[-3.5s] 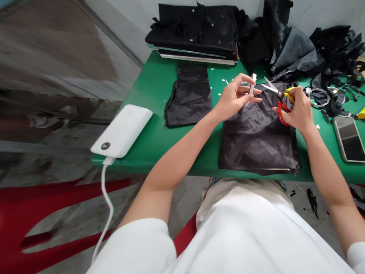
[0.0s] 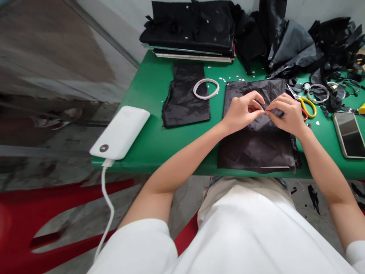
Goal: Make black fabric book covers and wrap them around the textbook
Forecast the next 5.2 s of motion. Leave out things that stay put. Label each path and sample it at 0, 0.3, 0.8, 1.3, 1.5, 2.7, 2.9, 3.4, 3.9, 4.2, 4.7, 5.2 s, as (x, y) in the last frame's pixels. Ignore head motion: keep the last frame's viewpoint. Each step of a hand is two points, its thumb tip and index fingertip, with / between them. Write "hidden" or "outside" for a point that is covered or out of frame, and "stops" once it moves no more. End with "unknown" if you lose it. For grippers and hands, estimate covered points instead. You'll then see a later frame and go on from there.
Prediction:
textbook wrapped in black fabric: (258, 131) (258, 131) (258, 131) (258, 131) (258, 131) (267, 130) (269, 128) (261, 128) (253, 128) (250, 130) stops
left hand: (265, 114)/(264, 106) (262, 116)/(262, 112) (260, 105)/(261, 110) (256, 111)/(258, 113) (256, 113)/(258, 115) (278, 108)/(286, 95) (273, 99)/(276, 95) (253, 111)/(258, 102) (254, 121)/(261, 100) (252, 121)/(261, 100) (254, 108)/(242, 108) (250, 122)/(248, 115)
right hand: (261, 112)/(265, 115) (265, 114)/(265, 118) (278, 104)/(278, 107) (284, 101)/(285, 103) (282, 102)/(285, 103) (291, 101)/(294, 102) (286, 101)/(289, 102) (261, 106)/(269, 108) (259, 113)/(261, 115) (255, 116)/(259, 118) (255, 119)/(255, 121) (255, 120)/(256, 123)

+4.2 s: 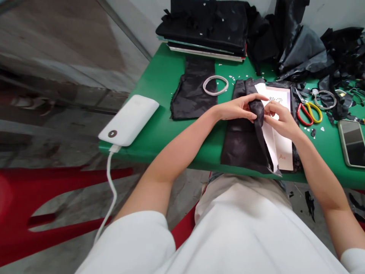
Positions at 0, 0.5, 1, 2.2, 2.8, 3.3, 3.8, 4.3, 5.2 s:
left hand: (259, 121)/(269, 102) (262, 108)/(250, 108) (257, 121)/(255, 115) (260, 122)/(259, 116) (259, 121)/(259, 115) (260, 122)/(260, 115) (260, 121)/(260, 114) (261, 122)/(261, 116) (261, 122)/(261, 117)
right hand: (262, 117)/(266, 119) (262, 120)/(262, 121) (261, 121)/(262, 123) (262, 121)/(266, 124) (258, 120)/(263, 121) (262, 123)/(260, 122) (262, 122)/(261, 124) (264, 124)/(265, 127) (267, 126)/(266, 129)

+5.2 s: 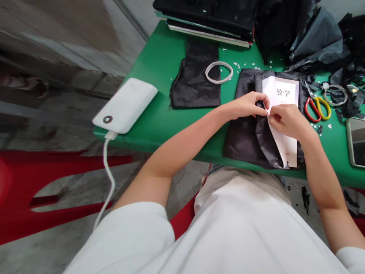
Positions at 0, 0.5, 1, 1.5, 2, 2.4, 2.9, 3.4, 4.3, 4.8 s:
textbook wrapped in black fabric: (263, 122) (263, 122) (263, 122) (264, 122) (264, 122) (264, 122) (265, 122) (266, 123) (271, 124) (269, 126)
left hand: (267, 115)/(267, 111) (266, 115)/(267, 110) (265, 116)/(266, 110) (266, 115)/(266, 110) (266, 115)/(266, 110) (267, 114)/(267, 109) (270, 78)/(276, 74) (275, 96)/(277, 83) (299, 91)/(309, 73) (291, 107)/(304, 99)
right hand: (272, 120)/(272, 123) (270, 117)/(268, 119) (268, 117)/(267, 119) (270, 118)/(269, 119) (301, 112)/(301, 112) (300, 107)/(301, 111) (276, 117)/(274, 110) (276, 109)/(280, 112) (299, 97)/(293, 102) (299, 109)/(298, 104)

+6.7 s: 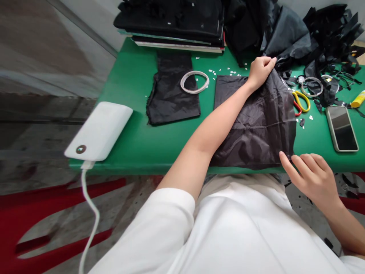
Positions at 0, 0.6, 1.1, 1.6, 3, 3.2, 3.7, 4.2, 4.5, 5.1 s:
left hand: (279, 51)/(272, 71) (276, 52)/(271, 71) (273, 49)/(263, 67) (272, 52)/(260, 66) (274, 52)/(263, 69) (275, 52)/(263, 70) (277, 51)/(263, 71) stops
right hand: (292, 163)/(275, 163) (284, 160)/(276, 147) (281, 161)/(271, 149) (277, 161)/(269, 147) (269, 101)/(281, 113) (269, 102)/(281, 114) (270, 106)/(284, 119) (270, 111)/(287, 121) (274, 116)/(288, 128) (275, 128)/(289, 140)

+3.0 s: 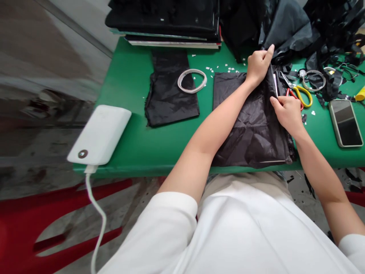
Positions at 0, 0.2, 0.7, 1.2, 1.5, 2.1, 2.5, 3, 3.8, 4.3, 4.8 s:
left hand: (274, 45)/(262, 64) (275, 44)/(263, 65) (277, 43)/(262, 66) (277, 41)/(262, 66) (276, 42)/(262, 66) (274, 44)/(265, 67) (275, 43)/(266, 66) (271, 50)/(268, 69) (273, 57)/(265, 72) stops
right hand: (269, 98)/(282, 109) (270, 99)/(283, 110) (270, 103)/(286, 116) (271, 108)/(289, 117) (275, 113)/(290, 125) (276, 126)/(291, 137) (277, 125)/(291, 138) (276, 108)/(280, 113) (270, 88)/(277, 101) (271, 87)/(273, 101) (273, 105)/(289, 121)

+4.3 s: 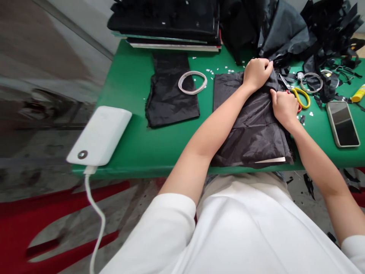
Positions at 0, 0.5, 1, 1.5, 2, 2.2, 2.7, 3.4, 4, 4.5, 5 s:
left hand: (272, 60)/(265, 73) (272, 58)/(265, 73) (270, 59)/(267, 75) (270, 59)/(266, 75) (271, 66)/(267, 79) (274, 72)/(269, 79) (272, 77)/(270, 69) (282, 100)/(273, 95) (277, 158)/(280, 156) (271, 160)/(282, 159) (275, 158)/(279, 155)
right hand: (270, 88)/(272, 102) (272, 106)/(288, 122) (273, 111)/(289, 127) (276, 142)/(293, 153) (276, 143)/(291, 158) (277, 146)/(288, 163) (277, 150)/(281, 169) (277, 158)/(292, 168) (282, 161)/(286, 169) (288, 162)/(288, 162) (287, 159)/(290, 169)

